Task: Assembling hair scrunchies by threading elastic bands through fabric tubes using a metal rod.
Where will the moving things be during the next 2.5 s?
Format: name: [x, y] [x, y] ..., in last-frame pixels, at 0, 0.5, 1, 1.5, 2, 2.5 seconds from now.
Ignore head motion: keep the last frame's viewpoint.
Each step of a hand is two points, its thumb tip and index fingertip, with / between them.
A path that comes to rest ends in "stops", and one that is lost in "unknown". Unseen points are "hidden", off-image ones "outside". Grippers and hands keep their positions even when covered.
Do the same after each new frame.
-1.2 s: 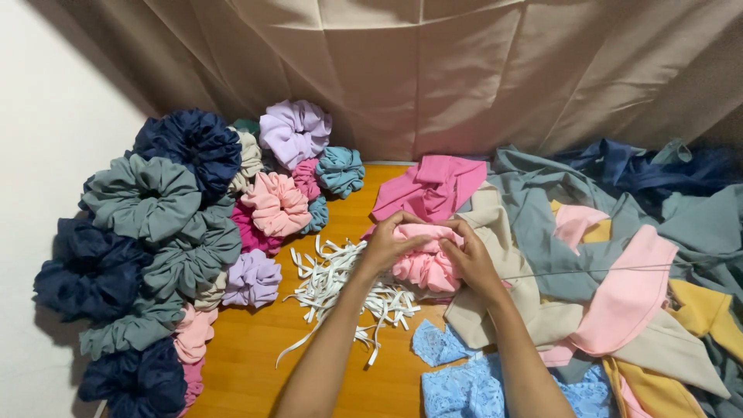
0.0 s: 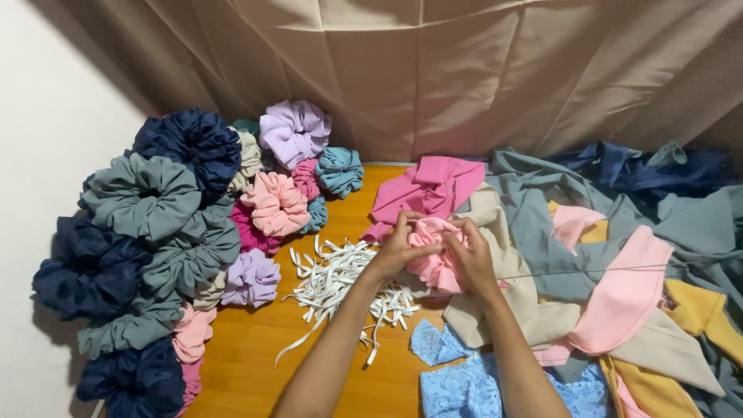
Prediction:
left hand: [442, 258]/[425, 222] [435, 259]/[437, 229] [419, 246]/[428, 223] [443, 249]/[427, 231] [432, 240]/[417, 220] [418, 229]/[416, 213]
right hand: [444, 235]/[443, 228] [448, 241]/[442, 211] [473, 225]/[463, 214] [442, 233]/[445, 232] [442, 241]/[445, 205] [463, 223]/[462, 230]

